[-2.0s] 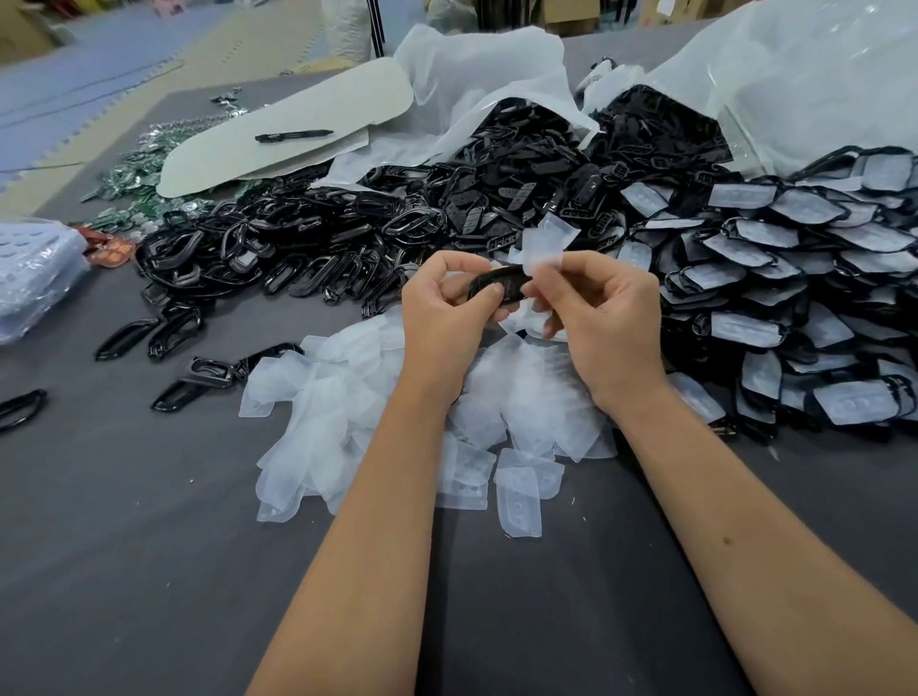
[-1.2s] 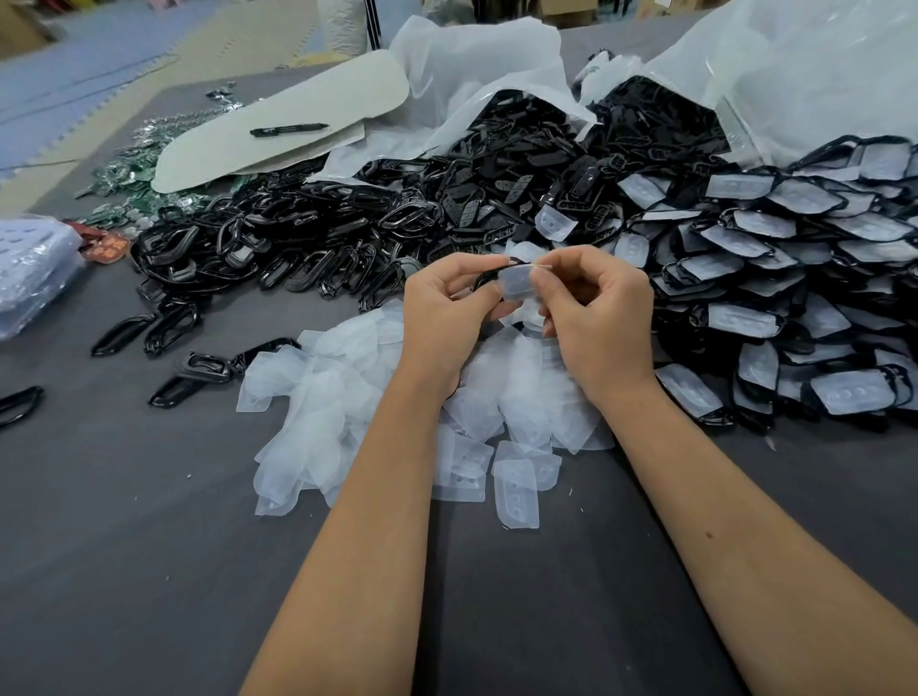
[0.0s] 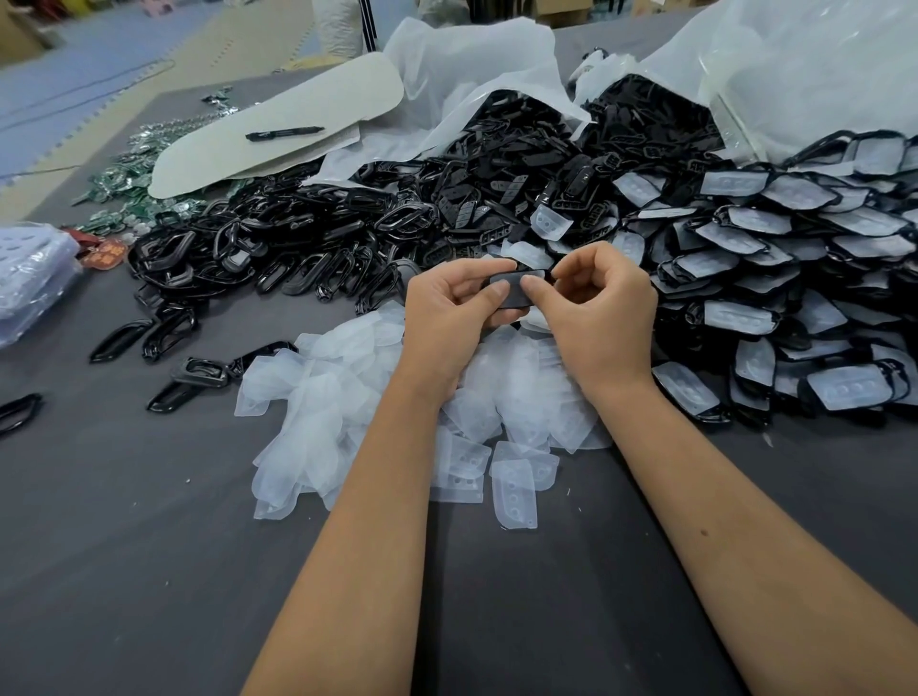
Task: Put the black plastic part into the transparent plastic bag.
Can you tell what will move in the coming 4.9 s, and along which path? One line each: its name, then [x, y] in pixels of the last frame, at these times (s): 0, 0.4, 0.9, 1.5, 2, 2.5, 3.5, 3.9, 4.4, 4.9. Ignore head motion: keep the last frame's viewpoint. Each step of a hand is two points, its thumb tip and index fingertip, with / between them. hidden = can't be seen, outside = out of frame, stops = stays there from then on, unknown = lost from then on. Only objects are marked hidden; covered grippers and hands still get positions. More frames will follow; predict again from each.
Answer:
black plastic key fob shell: [515, 288] [517, 288] [519, 291] [520, 292] [519, 290] [517, 290] [504, 265] [497, 264] [497, 268] [513, 273]
left hand: [502, 291]/[514, 267] [499, 290]/[514, 269] [506, 291]/[514, 273] [508, 294]/[516, 282] [507, 288]/[514, 269] [498, 286]/[513, 271] [489, 270]/[499, 273] [485, 265]/[486, 283] [484, 268]/[488, 280] [500, 268]/[507, 281]
right hand: [528, 275]/[553, 279] [524, 282]/[539, 282] [527, 284]/[537, 281] [544, 281]/[540, 279] [541, 281]/[539, 285] [547, 271]/[520, 275] [522, 273]/[512, 276] [522, 287]/[519, 257] [518, 298]/[526, 259] [531, 292]/[532, 249]

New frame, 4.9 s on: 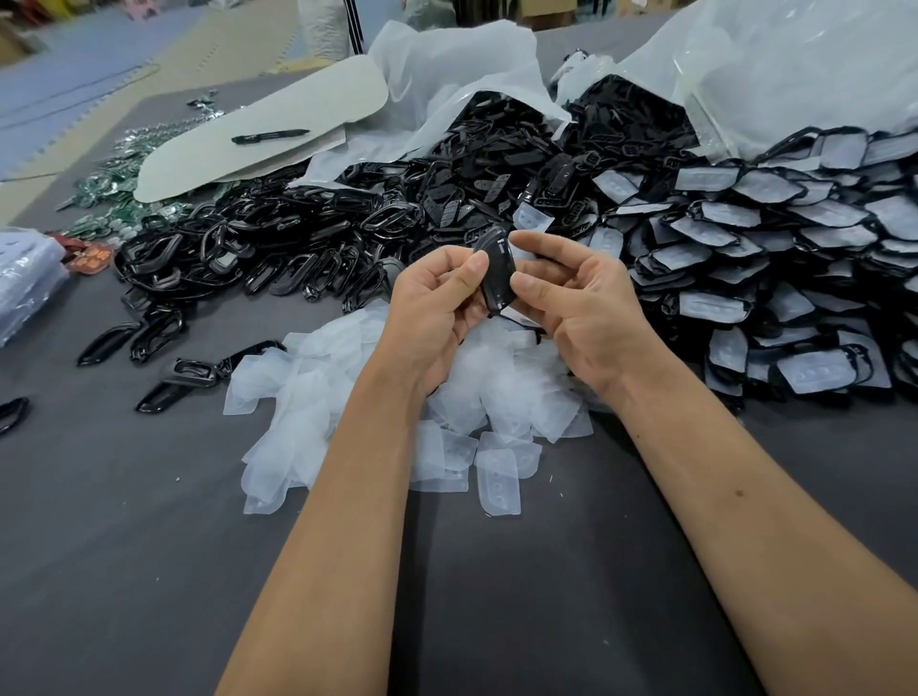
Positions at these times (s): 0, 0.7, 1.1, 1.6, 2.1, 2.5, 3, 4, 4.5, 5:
black plastic key fob shell: [495, 268] [715, 185] hidden hidden hidden hidden hidden hidden hidden hidden
black plastic oval frame: hidden hidden hidden hidden hidden hidden [388, 235] [474, 279] [473, 291] [479, 300]
black plastic button insert: hidden hidden hidden hidden hidden hidden [432, 235] [502, 254] stops
left hand: [482, 264]/[489, 276] [681, 186]/[688, 179] [582, 208]/[591, 213] [373, 300]/[382, 279] [335, 267]/[326, 290] [380, 222]/[386, 259] [395, 244]/[376, 219] [444, 278]/[450, 274] [495, 304]/[504, 272] [463, 265]/[447, 281]
right hand: [512, 287]/[512, 245] [752, 203]/[709, 201] [667, 191]/[618, 196] [419, 289]/[403, 269] [416, 294]/[418, 290] [448, 259]/[408, 229] [445, 240]/[444, 232] [499, 271]/[507, 263] [501, 272]/[502, 252] [509, 272]/[501, 258]

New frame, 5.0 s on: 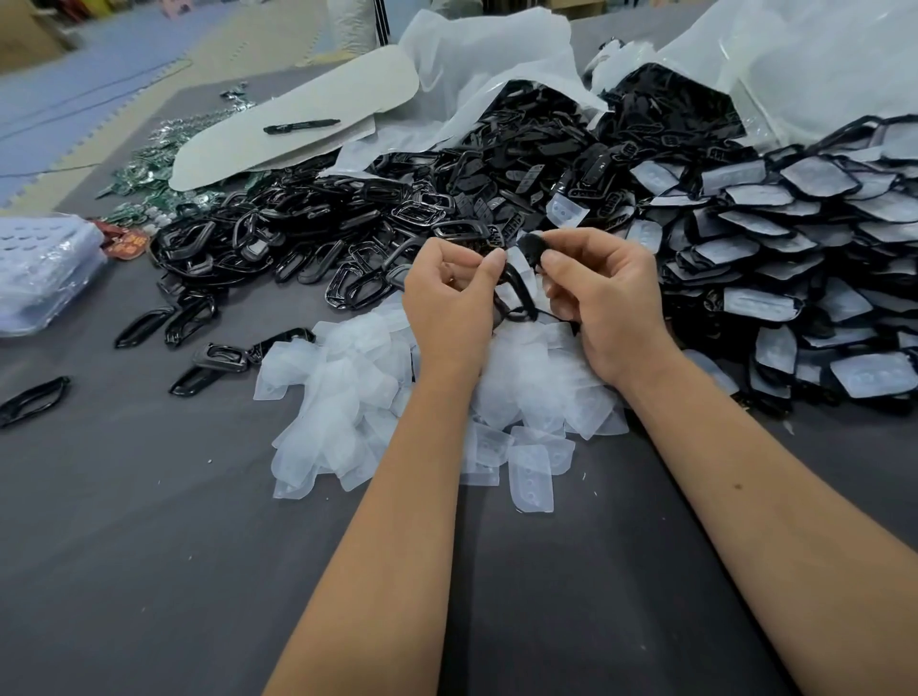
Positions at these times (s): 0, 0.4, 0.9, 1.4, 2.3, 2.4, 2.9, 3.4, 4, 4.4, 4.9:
black plastic oval frame: [511, 291] [511, 275] [525, 270] [526, 266] [475, 254] [476, 257] [488, 260] [502, 260] [505, 265] [503, 272] [518, 266]
black plastic button insert: [532, 250] [515, 270] [525, 270] [526, 272] [482, 254] [484, 257] [494, 260] [506, 260] [507, 267] hidden hidden
translucent plastic sleeve: hidden hidden hidden hidden [505, 293] [530, 257] [536, 251] [565, 241] [541, 241] [511, 270] [520, 269]
left hand: [495, 256]/[479, 271] [489, 261]/[500, 266] [509, 270]/[510, 266] [513, 274]/[509, 271] [470, 272]/[453, 259] [472, 275]/[459, 256] [482, 276]/[483, 247] [493, 278]/[497, 248] [497, 279]/[505, 247] [479, 256]/[516, 250] [505, 272]/[518, 249]
right hand: [544, 263]/[536, 249] [533, 267]/[534, 265] [539, 261]/[554, 260] [536, 267]/[545, 259] [496, 297]/[517, 300] [525, 248]/[535, 259] [550, 253]/[556, 253] [555, 242]/[570, 245] [546, 248]/[544, 240] [529, 264]/[537, 263] [539, 251]/[547, 265]

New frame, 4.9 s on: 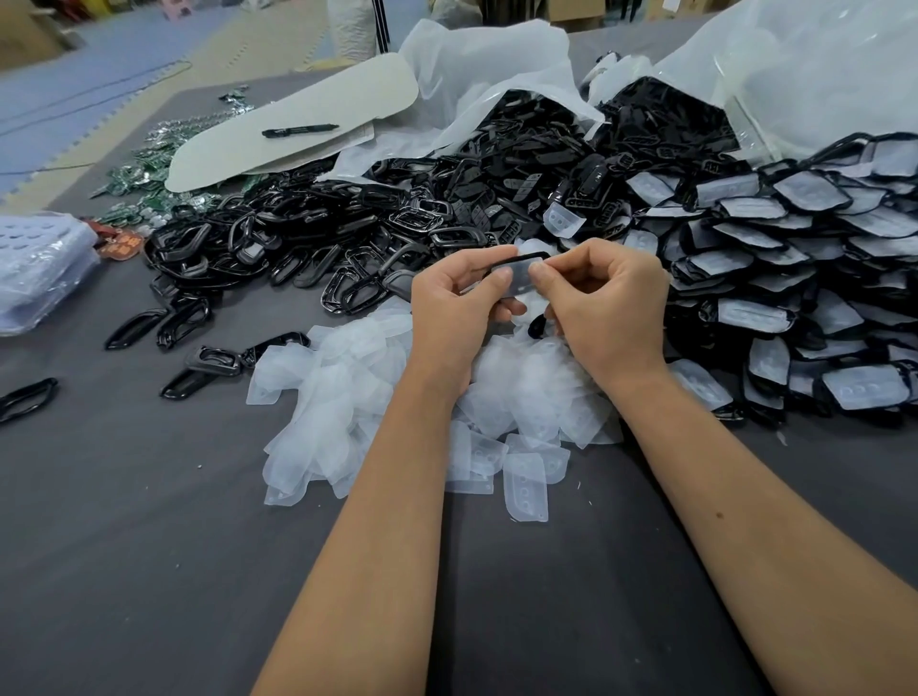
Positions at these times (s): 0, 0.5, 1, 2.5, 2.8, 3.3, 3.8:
black plastic oval frame: [515, 274] [515, 276] [522, 273] [506, 279] [517, 250] [510, 250] [510, 251]
translucent plastic sleeve: [516, 277] [515, 279] [522, 275] [495, 273] hidden hidden hidden
left hand: [502, 279]/[515, 257] [507, 285]/[519, 259] [509, 284]/[522, 256] [477, 260]/[497, 260] [503, 268]/[511, 260] [494, 262]/[507, 264] [496, 262]/[500, 267]
right hand: [536, 259]/[544, 274] [534, 263]/[546, 278] [539, 264]/[542, 267] [503, 288]/[504, 266] [536, 256]/[525, 262] [532, 277]/[537, 243] [530, 278]/[532, 249]

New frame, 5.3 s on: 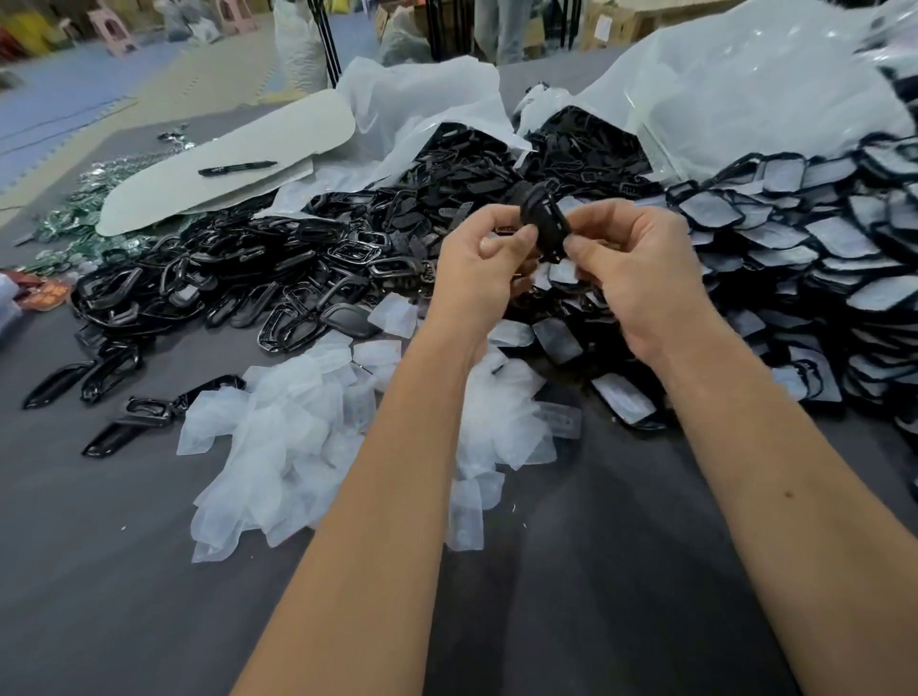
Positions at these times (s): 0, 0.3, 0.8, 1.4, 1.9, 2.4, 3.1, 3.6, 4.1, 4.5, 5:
black plastic oval frame: [545, 222] [654, 190] hidden hidden hidden hidden hidden hidden hidden hidden hidden
black plastic oval frame: hidden hidden hidden hidden [265, 309] [294, 284] [440, 323] [431, 311] [432, 303] [433, 303] [450, 302]
black plastic button insert: hidden hidden hidden hidden hidden [366, 271] [451, 270] [470, 271] [466, 290] [444, 301] [482, 298]
left hand: [525, 235]/[531, 232] [632, 201]/[638, 156] [553, 248]/[560, 236] [286, 341]/[284, 319] [267, 325]/[259, 295] [288, 297]/[291, 281] [430, 298]/[434, 288] [401, 275]/[398, 299] [401, 287]/[413, 289] [420, 295]/[427, 294] [421, 299]/[428, 297]
right hand: [567, 246]/[563, 228] [711, 200]/[685, 185] [637, 204]/[605, 203] [421, 304]/[410, 294] [392, 288]/[376, 291] [379, 278]/[377, 272] [461, 294]/[459, 262] [472, 291]/[469, 258] [483, 285]/[482, 281] [457, 294]/[471, 294] [481, 270]/[471, 267]

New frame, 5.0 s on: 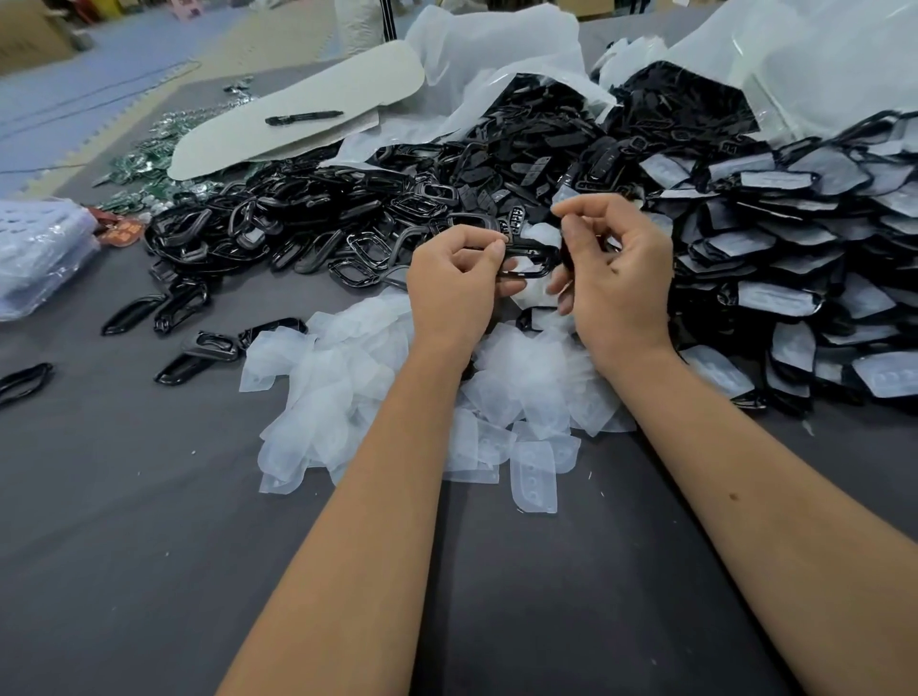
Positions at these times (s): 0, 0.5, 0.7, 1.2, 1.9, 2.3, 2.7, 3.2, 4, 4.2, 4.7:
black plastic oval frame: [525, 258] [527, 256] [525, 256] [529, 248] [523, 246] [459, 223] [439, 220] [444, 222] [508, 242] [508, 244] [528, 247]
black plastic button insert: [565, 253] [524, 256] [524, 257] [528, 254] [523, 254] [471, 227] [449, 221] [454, 224] [517, 246] hidden hidden
translucent plastic sleeve: hidden hidden hidden hidden hidden hidden [456, 334] [464, 291] [554, 239] [533, 244] [527, 252]
left hand: [493, 253]/[502, 250] [493, 263]/[515, 246] [497, 261]/[517, 245] [511, 260]/[508, 243] [514, 264]/[501, 248] [449, 241]/[433, 229] [436, 238]/[418, 226] [439, 239]/[423, 226] [497, 262]/[488, 246] [501, 262]/[489, 247] [493, 252]/[514, 245]
right hand: [568, 221]/[557, 217] [537, 252]/[544, 249] [534, 253]/[546, 249] [531, 244]/[568, 234] [532, 237]/[555, 234] [443, 351]/[460, 316] [457, 344]/[465, 320] [476, 296]/[491, 291] [572, 212]/[565, 214] [553, 232]/[559, 228] [547, 235]/[559, 249]

